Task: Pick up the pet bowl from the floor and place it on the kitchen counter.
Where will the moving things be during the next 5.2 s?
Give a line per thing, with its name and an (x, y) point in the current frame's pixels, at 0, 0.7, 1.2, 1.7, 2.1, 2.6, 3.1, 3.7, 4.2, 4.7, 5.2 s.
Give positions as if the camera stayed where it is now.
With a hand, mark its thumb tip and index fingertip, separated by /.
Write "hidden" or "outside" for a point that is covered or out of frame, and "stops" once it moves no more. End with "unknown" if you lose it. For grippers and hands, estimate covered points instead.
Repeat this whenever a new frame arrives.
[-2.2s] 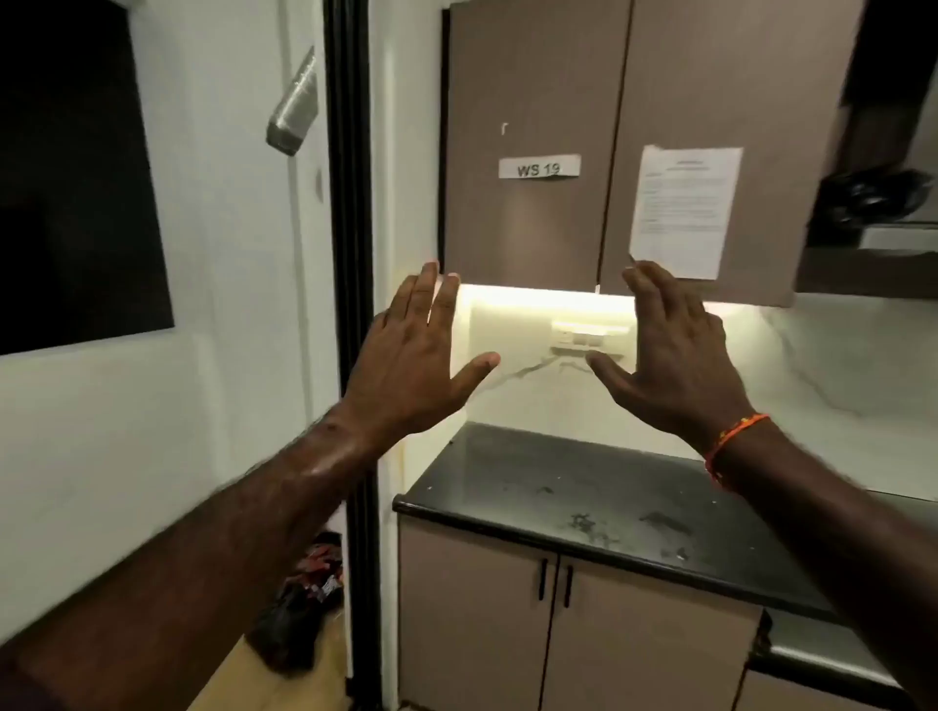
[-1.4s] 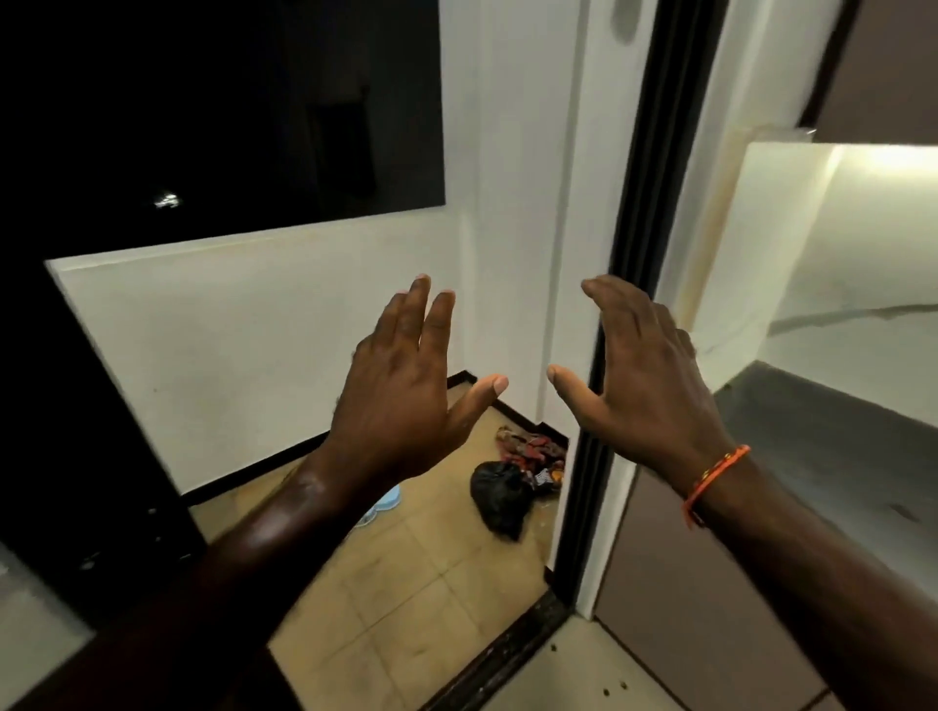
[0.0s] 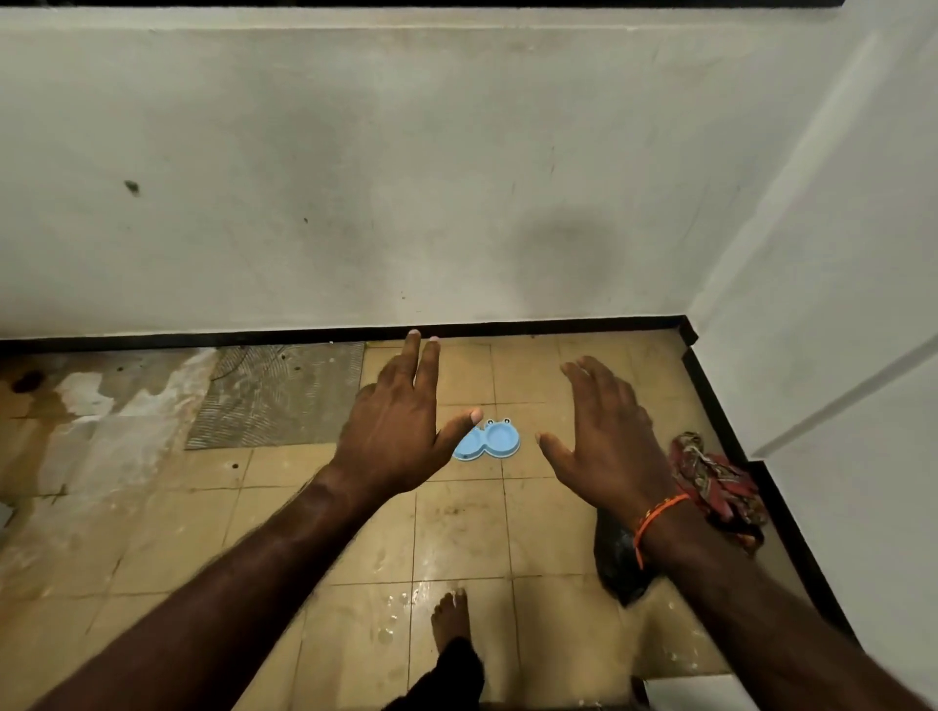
blue double pet bowl: (485, 440) (485, 440) (485, 440) (481, 437) (493, 404) (526, 290) (608, 175) (869, 161) outside outside hidden
left hand: (477, 403)/(428, 336) (481, 388)/(454, 362) (469, 445)/(453, 416) (470, 454)/(448, 423) (477, 420)/(458, 393) (506, 306)/(483, 269) (546, 133)/(534, 140) (781, 114)/(804, 114) outside outside unknown
right hand: (541, 429)/(568, 362) (515, 396)/(526, 366) (498, 446)/(506, 421) (495, 452)/(506, 417) (509, 425)/(524, 392) (549, 324)/(581, 277) (625, 228)/(688, 172) outside outside unknown

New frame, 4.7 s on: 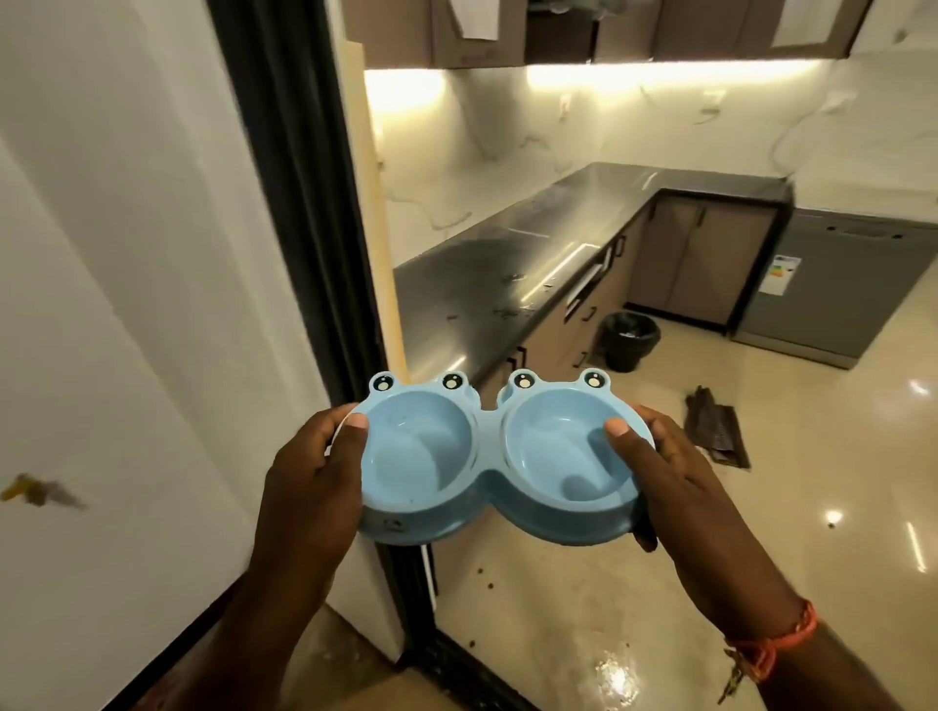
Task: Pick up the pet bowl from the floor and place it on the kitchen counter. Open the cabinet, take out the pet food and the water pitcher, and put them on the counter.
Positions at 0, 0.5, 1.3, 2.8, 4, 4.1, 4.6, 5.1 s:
blue double pet bowl: (491, 454) (606, 355) (631, 258) (518, 224) (523, 210) hidden hidden hidden
brown cabinet door with instruction sheet: (481, 29) (481, 29) (481, 29) (481, 29) (481, 29) (481, 29) outside outside
left hand: (352, 413)/(371, 402) (496, 329)/(500, 327) (551, 256)/(557, 259) (468, 265)/(464, 266) (462, 123)/(436, 82) (462, 98)/(441, 47) (427, 49)/outside outside
right hand: (614, 416)/(598, 409) (700, 353)/(687, 353) (693, 270)/(684, 273) (515, 250)/(512, 252) (468, 124)/(468, 85) (463, 97)/(467, 49) (460, 42)/(444, 7) (488, 56)/outside

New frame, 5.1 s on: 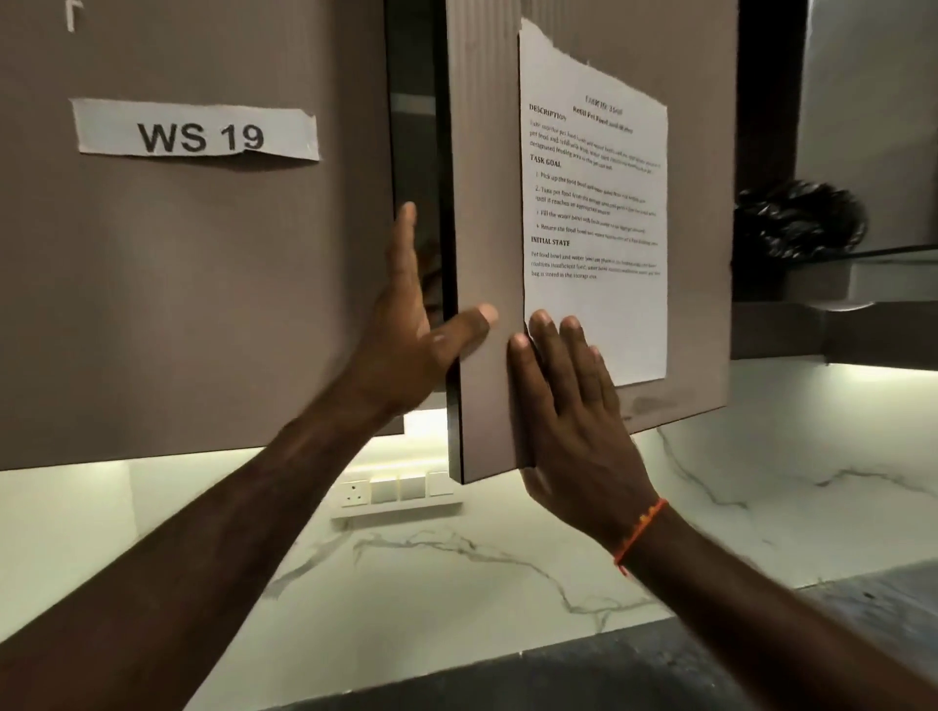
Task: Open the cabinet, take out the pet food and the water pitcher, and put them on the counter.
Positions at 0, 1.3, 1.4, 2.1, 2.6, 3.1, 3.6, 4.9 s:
brown cabinet door with instruction sheet: (601, 198) outside outside (779, 237) stops
brown cabinet door labeled WS 19: (198, 213) (198, 213) (198, 213) (198, 213) (198, 213) (165, 203) (195, 190) hidden
left hand: (502, 308)/(417, 210) outside outside (807, 402)/(799, 280) (416, 394)/(392, 302) (359, 391)/(330, 307) (289, 330)/(218, 246) unknown
right hand: (518, 428)/(530, 334) outside outside (850, 412)/(923, 311) (465, 427)/(502, 346) (356, 366)/(391, 318) (332, 339)/(370, 335) unknown

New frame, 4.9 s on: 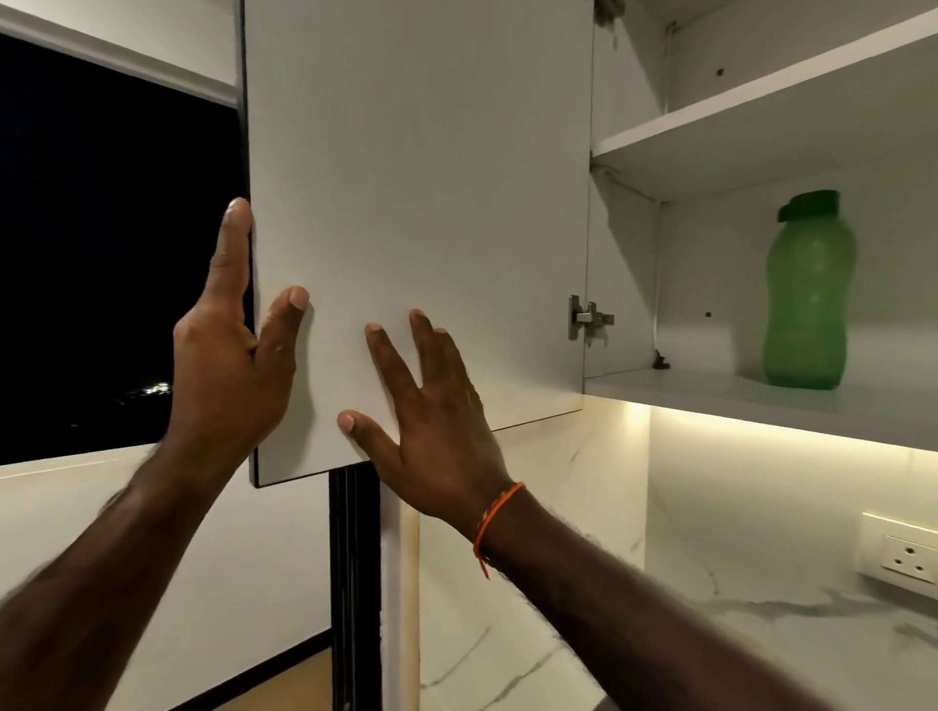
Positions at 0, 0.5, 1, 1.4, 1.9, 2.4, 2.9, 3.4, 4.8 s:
brown cabinet door labeled WS 19: (422, 205) (419, 219) (568, 259) stops
left hand: (305, 286)/(228, 205) (295, 296)/(236, 217) (540, 333)/(492, 272) (872, 344)/(781, 287) outside outside outside unknown
right hand: (348, 410)/(379, 323) (351, 421)/(374, 332) (525, 424)/(541, 338) (902, 423)/outside outside outside outside unknown

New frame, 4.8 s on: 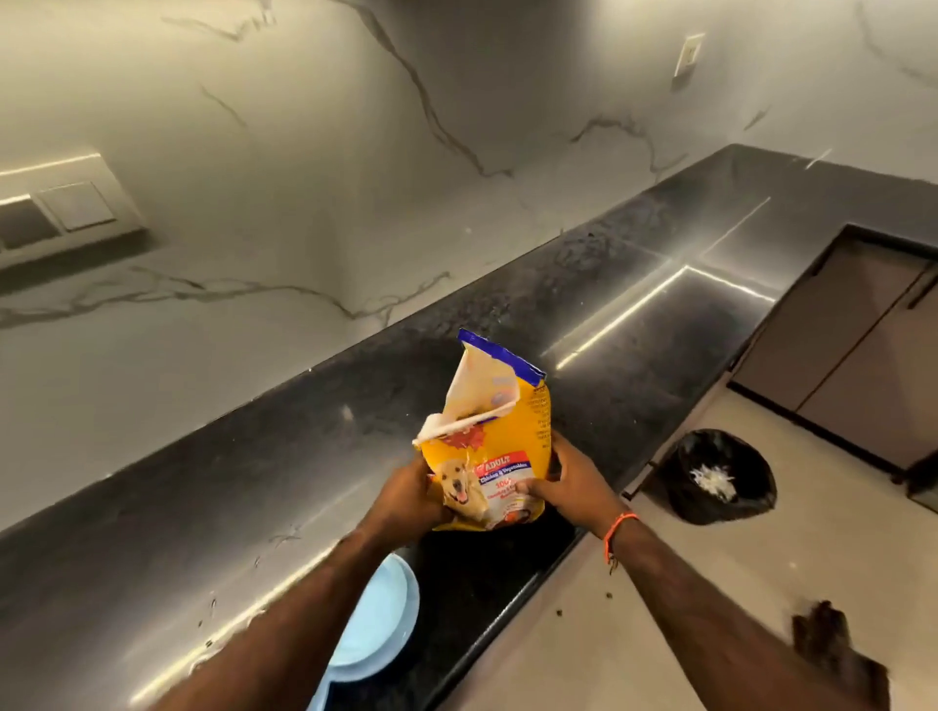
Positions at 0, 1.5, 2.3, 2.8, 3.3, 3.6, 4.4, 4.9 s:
yellow pet food bag: (487, 447) hidden hidden hidden hidden hidden (394, 552) (394, 552)

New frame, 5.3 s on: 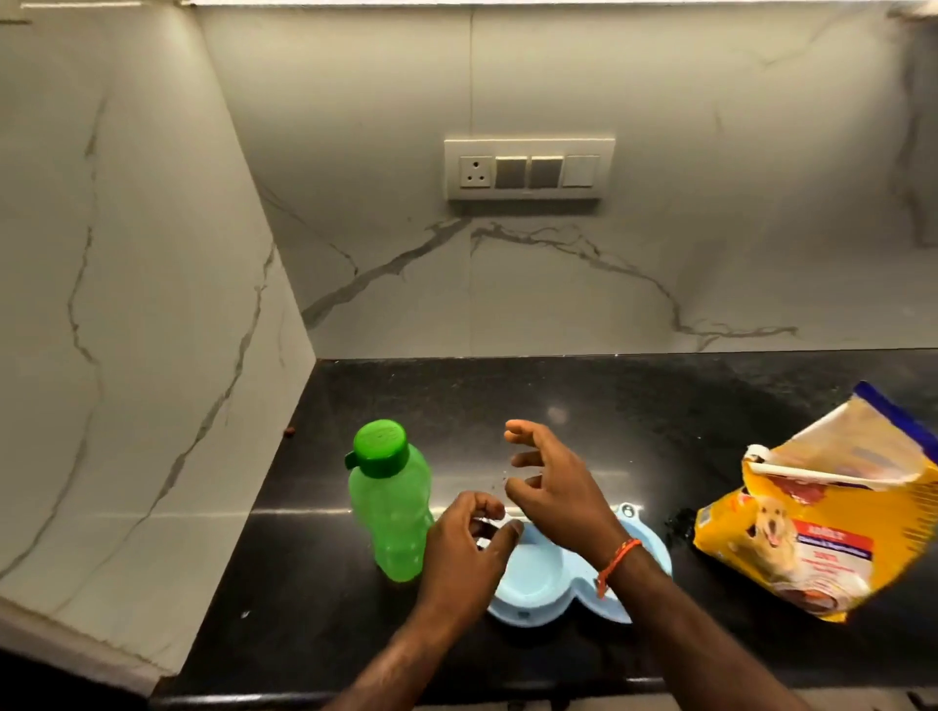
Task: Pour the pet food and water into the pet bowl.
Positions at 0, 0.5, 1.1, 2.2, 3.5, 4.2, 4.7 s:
yellow pet food bag: (821, 520) (821, 520) (854, 500) (843, 518) stops
handful of brown kibble: hidden hidden hidden (771, 492) hidden (609, 558) (638, 561)
left hand: (515, 524)/(502, 517) (720, 473)/(689, 418) (792, 478)/(786, 491) (789, 540)/(757, 464) (602, 534)/(608, 531) (577, 546)/(596, 537) (692, 476)/(685, 465)
right hand: (511, 482)/(507, 424) (805, 441)/(821, 403) (819, 487)/(817, 499) (775, 501)/(762, 479) (605, 522)/(615, 532) (611, 553)/(601, 550) (792, 459)/(788, 467)

